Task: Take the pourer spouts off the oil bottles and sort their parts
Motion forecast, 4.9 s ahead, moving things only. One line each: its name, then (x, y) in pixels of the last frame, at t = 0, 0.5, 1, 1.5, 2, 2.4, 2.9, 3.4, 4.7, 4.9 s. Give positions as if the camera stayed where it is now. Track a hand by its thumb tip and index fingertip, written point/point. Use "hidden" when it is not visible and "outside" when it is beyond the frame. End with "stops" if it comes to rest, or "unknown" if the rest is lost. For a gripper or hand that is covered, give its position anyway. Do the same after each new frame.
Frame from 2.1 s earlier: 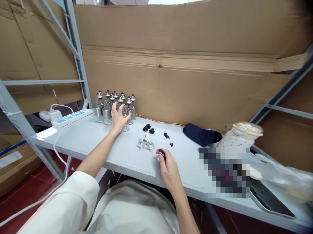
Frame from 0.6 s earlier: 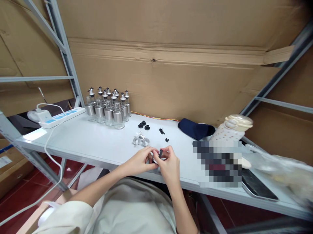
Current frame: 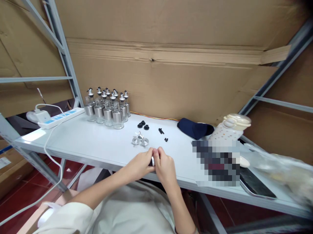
steel pourer spout body: (153, 161) (155, 161) (155, 159) (153, 160) (154, 159) (153, 159) (153, 158) (150, 152) (150, 154) (150, 155)
left hand: (156, 167)/(154, 159) (157, 167)/(156, 158) (158, 164)/(158, 156) (157, 165)/(158, 155) (157, 163)/(155, 160) (154, 163)/(153, 160) (154, 163)/(156, 155) (152, 156)/(152, 151) (152, 158)/(150, 155) (153, 158)/(149, 155)
right hand: (154, 149)/(155, 159) (158, 148)/(158, 158) (157, 146)/(159, 157) (155, 148)/(159, 158) (157, 145)/(157, 156) (157, 144)/(156, 155) (156, 146)/(158, 156) (151, 148)/(153, 150) (152, 147)/(152, 153) (152, 148)/(152, 154)

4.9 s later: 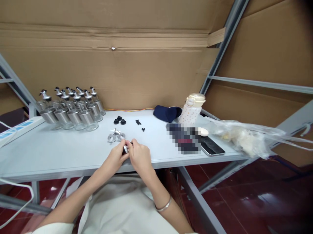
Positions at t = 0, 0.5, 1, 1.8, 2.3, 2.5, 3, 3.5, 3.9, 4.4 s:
steel pourer spout body: (126, 149) (127, 145) (126, 142) (127, 143) (126, 142) (126, 144) (129, 145) (131, 145) (132, 144) (133, 148)
black spout flip lever: (132, 142) (131, 140) (137, 122) (140, 123) (132, 124) stops
left hand: (130, 151)/(126, 150) (130, 147)/(127, 144) (128, 146)/(125, 142) (128, 147)/(129, 144) (128, 146)/(129, 145) (129, 146)/(128, 150) (131, 149)/(132, 150) (132, 147)/(134, 145) (128, 143)/(132, 147) (130, 150)/(131, 151)
right hand: (127, 142)/(130, 147) (137, 137)/(132, 143) (142, 123)/(139, 123) (147, 122)/(141, 123) (134, 124)/(131, 129) (126, 137)/(130, 147) (131, 136)/(136, 147) (134, 134)/(140, 146) (138, 133)/(139, 147) (137, 136)/(141, 149)

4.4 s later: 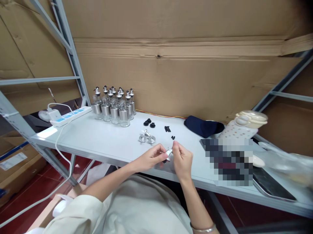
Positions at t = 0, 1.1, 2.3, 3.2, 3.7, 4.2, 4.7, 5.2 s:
left hand: (169, 155)/(165, 156) (166, 151)/(160, 149) stops
right hand: (174, 143)/(176, 157) (177, 136)/(177, 137) (181, 138)/(175, 139) (181, 137)/(175, 139) (175, 141)/(172, 138) (174, 139)/(171, 138) (173, 139)/(171, 137) (172, 139)/(170, 139)

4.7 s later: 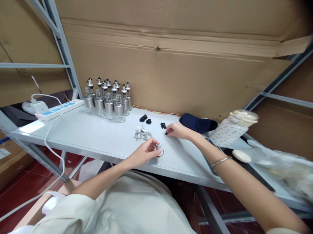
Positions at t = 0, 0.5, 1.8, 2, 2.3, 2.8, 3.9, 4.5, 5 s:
steel pourer spout body: (160, 150) (160, 150) (160, 151) (160, 150) (160, 147) (161, 147) (155, 147) (166, 143) (160, 143)
black spout stopper: hidden hidden hidden hidden (158, 153) (158, 145) (159, 147) (158, 120) (139, 115)
left hand: (163, 152)/(157, 148) (163, 152)/(158, 148) (163, 152)/(158, 149) (163, 152)/(158, 149) (163, 146)/(157, 147) (158, 147)/(159, 145) (150, 137)/(142, 148) (146, 121)/(145, 119) (136, 114)/(140, 114)
right hand: (169, 136)/(166, 134) (167, 135)/(166, 135) (169, 137)/(168, 139) (167, 134)/(168, 138) (159, 137)/(162, 142) (164, 142)/(165, 155) (158, 149)/(155, 152) (171, 139)/(170, 155) (164, 145)/(162, 143)

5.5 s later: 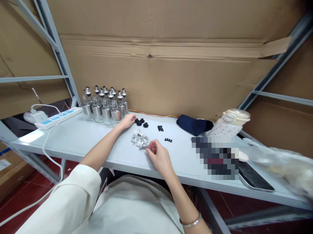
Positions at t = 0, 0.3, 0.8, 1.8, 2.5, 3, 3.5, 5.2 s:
glass and steel oil bottle: hidden hidden (105, 108) (103, 85) (115, 114) stops
glass and steel oil bottle: hidden hidden hidden hidden hidden (111, 103) (92, 90) (106, 113)
left hand: (134, 122)/(136, 121) (134, 122)/(135, 121) (108, 96)/(108, 92) (101, 51)/(104, 49) (115, 95)/(115, 93) (112, 91)/(112, 91) (86, 60)/(90, 66) (58, 47)/(58, 44)

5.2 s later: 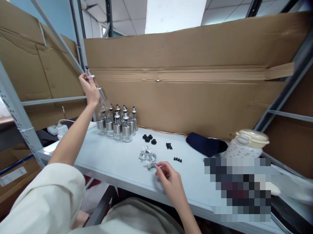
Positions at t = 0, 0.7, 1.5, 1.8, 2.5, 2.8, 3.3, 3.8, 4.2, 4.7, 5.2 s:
glass and steel oil bottle: (127, 130) (127, 130) (127, 130) (127, 130) (127, 130) (127, 130) (127, 130) (127, 130) (126, 132) (137, 170) (157, 177)
glass and steel oil bottle: (101, 96) (110, 126) stops
glass and steel oil bottle: hidden hidden hidden (102, 120) (94, 121) (100, 125) stops
left hand: (89, 79)/(90, 76) (112, 114)/(109, 109) (107, 106)/(103, 109) (103, 105)/(103, 108) (95, 106)/(95, 101) (102, 112)/(95, 106) (110, 131)/(96, 119) (126, 118)/(122, 109) (127, 120)/(127, 117) (138, 153)/(141, 149) (162, 157)/(168, 151)
right hand: (157, 167)/(156, 169) (157, 167)/(156, 170) (157, 167)/(156, 170) (158, 166)/(157, 169) (158, 166)/(157, 167) (159, 165)/(158, 167) (158, 166)/(157, 167) (158, 166)/(157, 167) (159, 165)/(158, 166) (173, 165)/(168, 165) (162, 154)/(155, 147)

